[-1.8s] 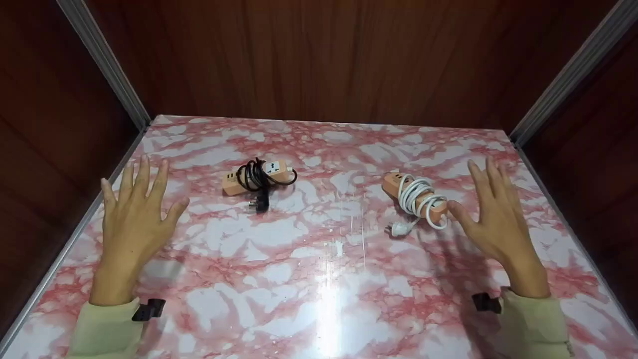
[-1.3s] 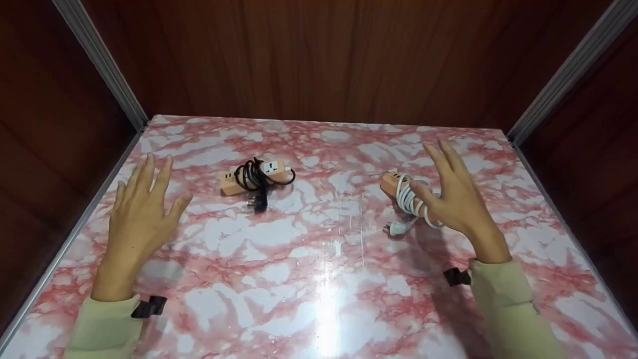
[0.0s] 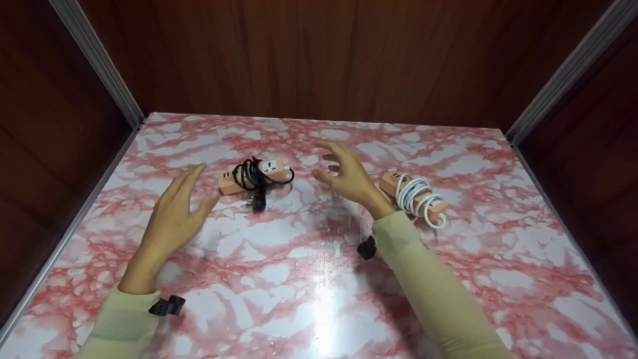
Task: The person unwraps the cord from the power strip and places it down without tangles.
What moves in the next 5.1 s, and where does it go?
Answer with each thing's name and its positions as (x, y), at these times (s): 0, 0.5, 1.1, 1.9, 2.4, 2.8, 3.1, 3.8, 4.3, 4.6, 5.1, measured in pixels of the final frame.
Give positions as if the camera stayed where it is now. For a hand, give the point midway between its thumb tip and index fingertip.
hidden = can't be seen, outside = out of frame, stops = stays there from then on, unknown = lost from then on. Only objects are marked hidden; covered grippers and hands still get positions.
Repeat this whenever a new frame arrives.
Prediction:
peach power strip with black cord: (253, 177) (253, 177) (252, 176) (252, 175) (250, 175) (249, 177) (250, 177) (252, 175) (257, 174) (266, 171) (286, 161)
left hand: (218, 174) (220, 179) (222, 182) (222, 183) (228, 187) (235, 191) (246, 195) (264, 199) (265, 204) (265, 204) (270, 193)
right hand: (318, 154) (289, 159) (279, 165) (275, 170) (271, 172) (271, 175) (274, 175) (276, 175) (280, 174) (290, 171) (311, 162)

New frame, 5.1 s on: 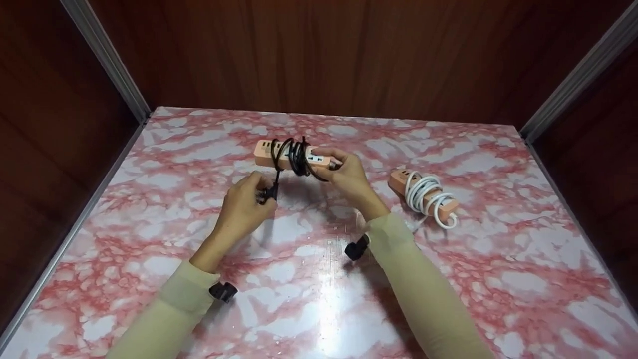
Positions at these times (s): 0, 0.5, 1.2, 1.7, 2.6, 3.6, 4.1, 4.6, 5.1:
peach power strip with black cord: (293, 158) (318, 148) (336, 145) (345, 145) (343, 150) (340, 157) (342, 154) (345, 151) (347, 148)
left hand: (276, 190) (294, 186) (311, 177) (313, 170) (300, 155) (290, 143) (287, 139) (287, 143) (288, 168)
right hand: (318, 159) (345, 152) (365, 152) (375, 151) (374, 156) (369, 161) (370, 159) (373, 156) (375, 155)

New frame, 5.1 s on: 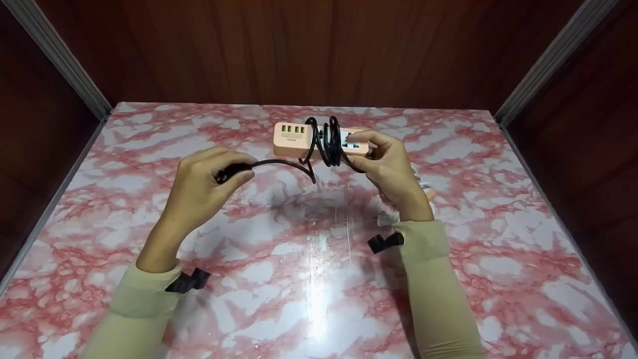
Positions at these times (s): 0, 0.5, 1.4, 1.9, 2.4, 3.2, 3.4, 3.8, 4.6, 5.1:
left hand: (258, 165) (246, 191) (249, 226) (248, 233) (256, 214) (280, 197) (283, 195) (285, 199) (274, 181) (260, 158)

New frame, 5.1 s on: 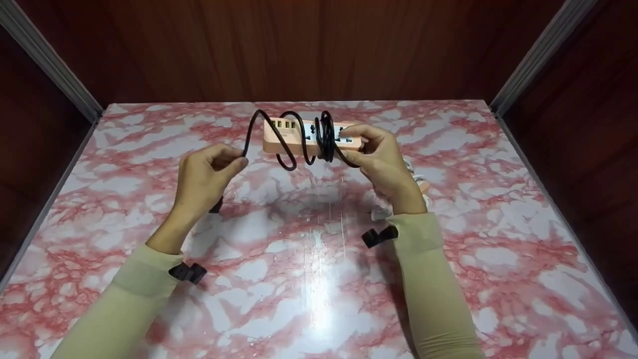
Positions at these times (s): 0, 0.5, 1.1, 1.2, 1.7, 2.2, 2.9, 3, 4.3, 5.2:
left hand: (250, 154) (240, 135) (231, 155) (230, 160) (219, 175) (222, 200) (225, 226) (224, 229) (234, 220) (282, 191)

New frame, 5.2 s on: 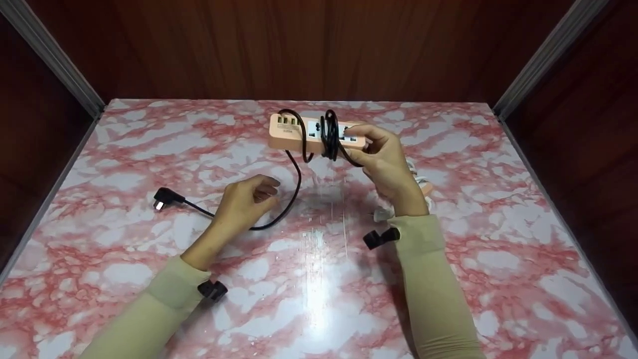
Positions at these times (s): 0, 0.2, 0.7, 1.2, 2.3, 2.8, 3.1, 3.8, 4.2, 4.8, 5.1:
left hand: (284, 189) (290, 189) (302, 195) (300, 200) (278, 178) (259, 160) (241, 144) (221, 146) (217, 173) (228, 196) (222, 206)

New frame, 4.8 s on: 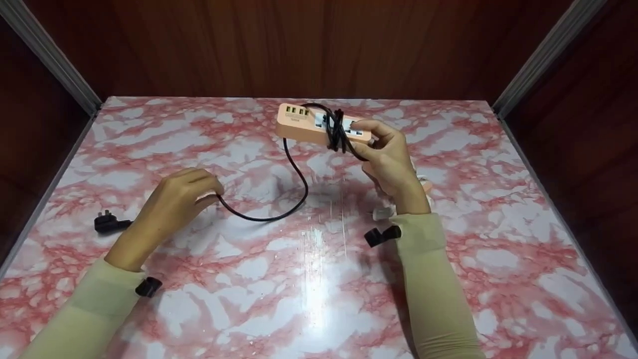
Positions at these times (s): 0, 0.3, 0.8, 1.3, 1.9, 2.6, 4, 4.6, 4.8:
left hand: (226, 194) (221, 205) (216, 219) (214, 214) (237, 192) (286, 178) (300, 183) (288, 183) (281, 176)

